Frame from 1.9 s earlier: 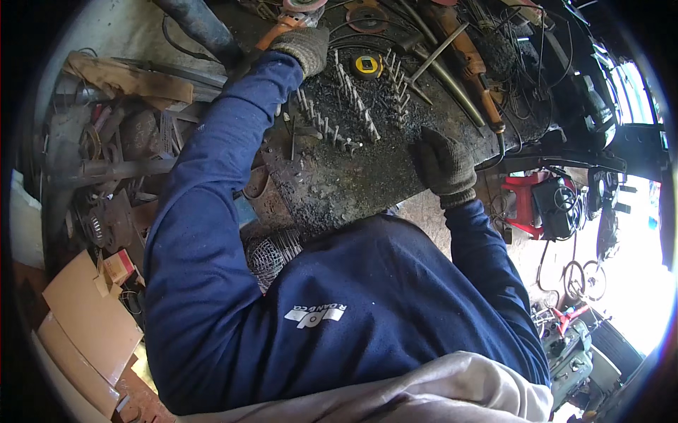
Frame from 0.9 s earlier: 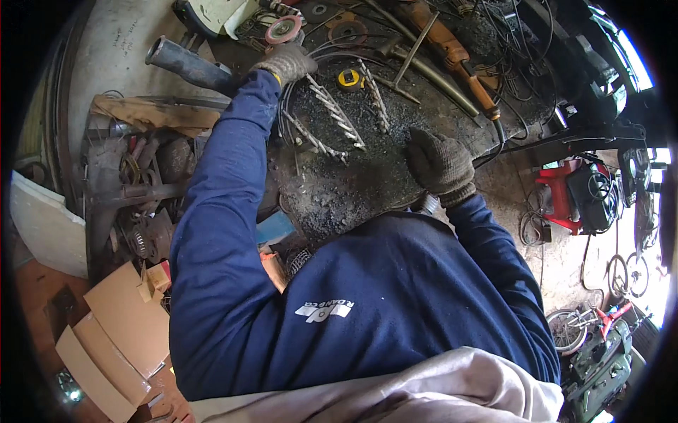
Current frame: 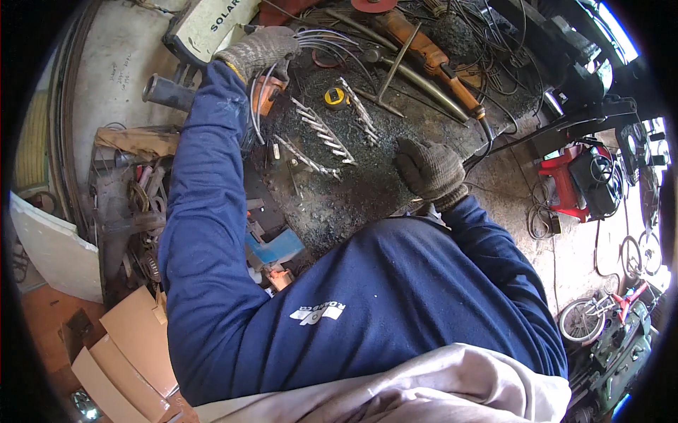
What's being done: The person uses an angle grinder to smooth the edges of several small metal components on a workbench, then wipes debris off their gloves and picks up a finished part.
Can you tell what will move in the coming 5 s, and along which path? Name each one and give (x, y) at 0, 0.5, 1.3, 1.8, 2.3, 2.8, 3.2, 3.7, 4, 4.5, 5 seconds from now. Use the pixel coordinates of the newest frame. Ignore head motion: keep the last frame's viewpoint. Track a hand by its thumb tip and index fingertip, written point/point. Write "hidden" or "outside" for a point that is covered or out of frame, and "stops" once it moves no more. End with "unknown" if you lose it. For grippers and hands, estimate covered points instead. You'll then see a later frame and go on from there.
bundle of curved metal rods: (300, 38) outside hidden hidden hidden hidden hidden hidden hidden hidden hidden
yellow tape measure: (335, 96) (335, 96) (335, 96) (335, 96) (335, 96) (339, 95) (310, 36) hidden hidden hidden hidden
left hand: (291, 48)/(288, 48) (261, 5)/(264, 9) (305, 44)/(323, 26) (316, 57)/(314, 50) (321, 31)/(322, 24) (338, 111)/(332, 89) (323, 55)/(306, 44) (254, 44)/(238, 51) (311, 62)/(313, 57) (306, 79)/(302, 74) (304, 65)/(315, 59)

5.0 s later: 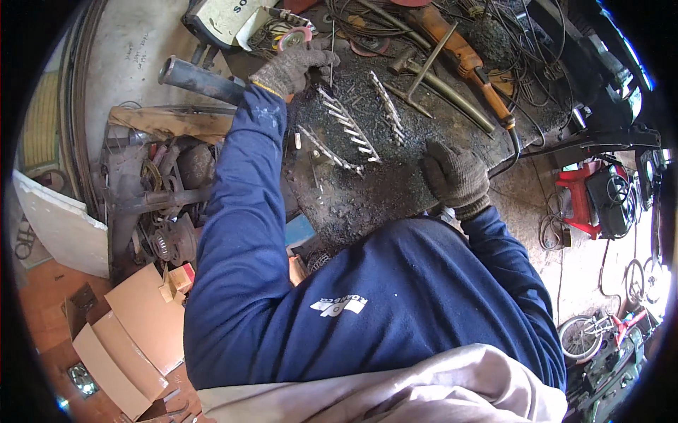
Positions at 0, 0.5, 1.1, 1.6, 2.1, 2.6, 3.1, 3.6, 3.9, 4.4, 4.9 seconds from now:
thin metal rod: (333, 53) (319, 58) (311, 39) hidden hidden hidden hidden hidden hidden hidden hidden
short thin metal rod: (315, 174) (315, 174) (315, 174) (315, 174) (315, 174) (307, 168) (300, 162) (256, 101) hidden hidden hidden
left hand: (329, 54)/(340, 48) (310, 56)/(328, 50) (306, 43)/(320, 37) (246, 16)/(238, 25) (307, 158)/(299, 151) (323, 165)/(303, 154) (311, 172)/(298, 164) (267, 108)/(260, 108) (257, 59)/(256, 56) (299, 132)/(291, 123) (323, 154)/(311, 139)

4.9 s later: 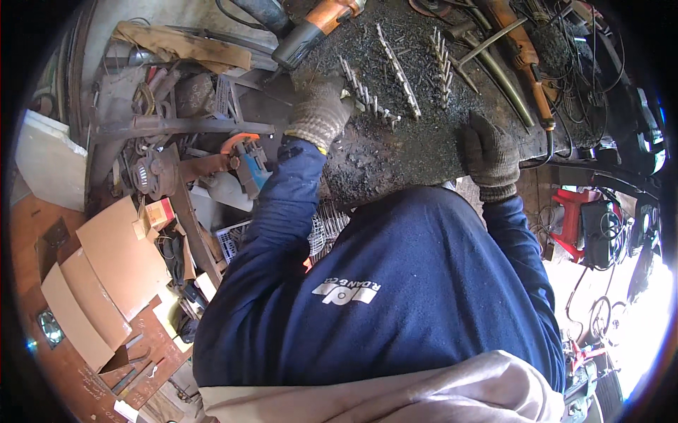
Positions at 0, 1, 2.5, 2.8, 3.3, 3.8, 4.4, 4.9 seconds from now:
white chalk pieces: hidden hidden (318, 64) outside hidden hidden hidden hidden
left hand: (351, 98)/(342, 80) (359, 115)/(348, 103) (314, 56)/(317, 56) outside outside (309, 54)/(307, 52) (314, 75)/(308, 61) outside

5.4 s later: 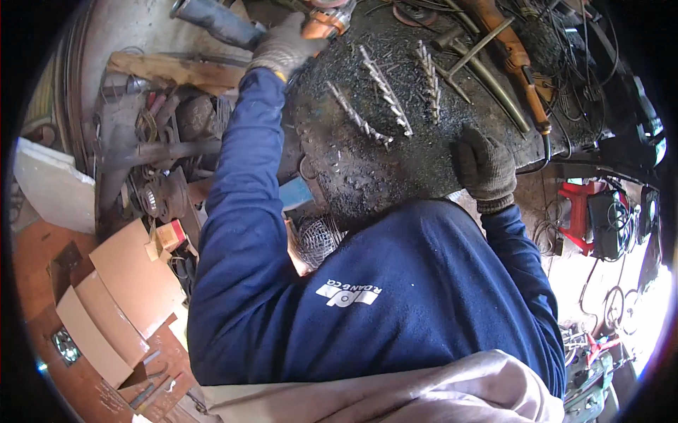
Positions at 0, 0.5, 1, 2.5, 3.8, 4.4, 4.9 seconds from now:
small orange angle grinder: (320, 27) (315, 34) outside (281, 17) (281, 17) hidden hidden
left hand: (323, 43)/(305, 22) (327, 55)/(298, 38) outside (320, 67)/(313, 45) (330, 44)/(341, 35) (318, 52)/(330, 44) (294, 71)/(301, 54)

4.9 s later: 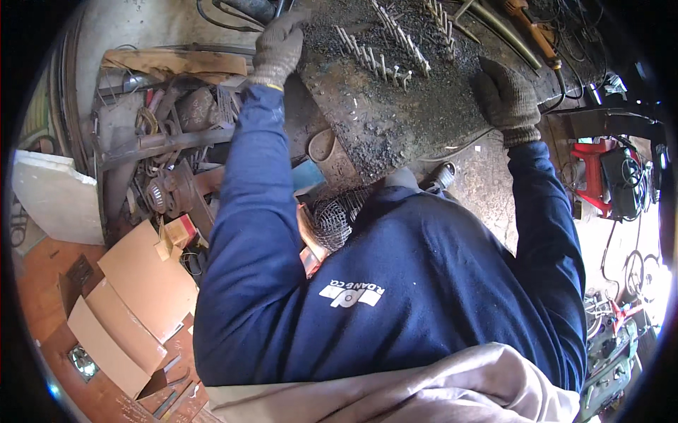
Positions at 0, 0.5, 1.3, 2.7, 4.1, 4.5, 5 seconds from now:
left hand: (301, 30)/(306, 15) (358, 32)/(377, 27) (293, 68)/(300, 62) (300, 51)/(333, 45) (309, 57)/(328, 56) stops
right hand: (480, 78)/(483, 65) (506, 74)/(508, 67) (284, 36)/(300, 19) (268, 11)/outside (291, 67)/(312, 40) (296, 77)/(326, 50) (290, 81)/(311, 52)

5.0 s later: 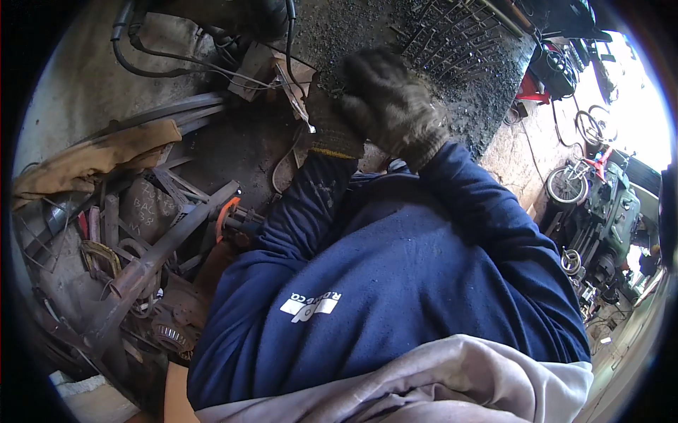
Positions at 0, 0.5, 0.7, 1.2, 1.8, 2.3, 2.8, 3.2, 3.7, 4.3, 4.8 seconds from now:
handful of metal scraps: hidden hidden hidden hidden hidden hidden hidden (351, 115) (342, 122) (330, 130) (426, 94)
left hand: (332, 73)/(349, 66) (329, 74)/(344, 65) (333, 73)/(347, 64) (345, 76)/(351, 66) (344, 82)/(353, 70) (347, 86)/(348, 71) (332, 82)/(352, 74) (340, 88)/(362, 81) (358, 100)/(370, 85) (310, 101)/(335, 95) (403, 48)/(440, 48)
right hand: (343, 103)/(352, 59) (323, 120)/(309, 72) (342, 102)/(340, 52) (326, 86)/(320, 40) (340, 150)/(332, 87) (336, 111)/(331, 58) (348, 138)/(346, 86) (397, 117)/(406, 75) (368, 149)/(360, 110) (474, 111)/(468, 93) (509, 112)/(470, 87)

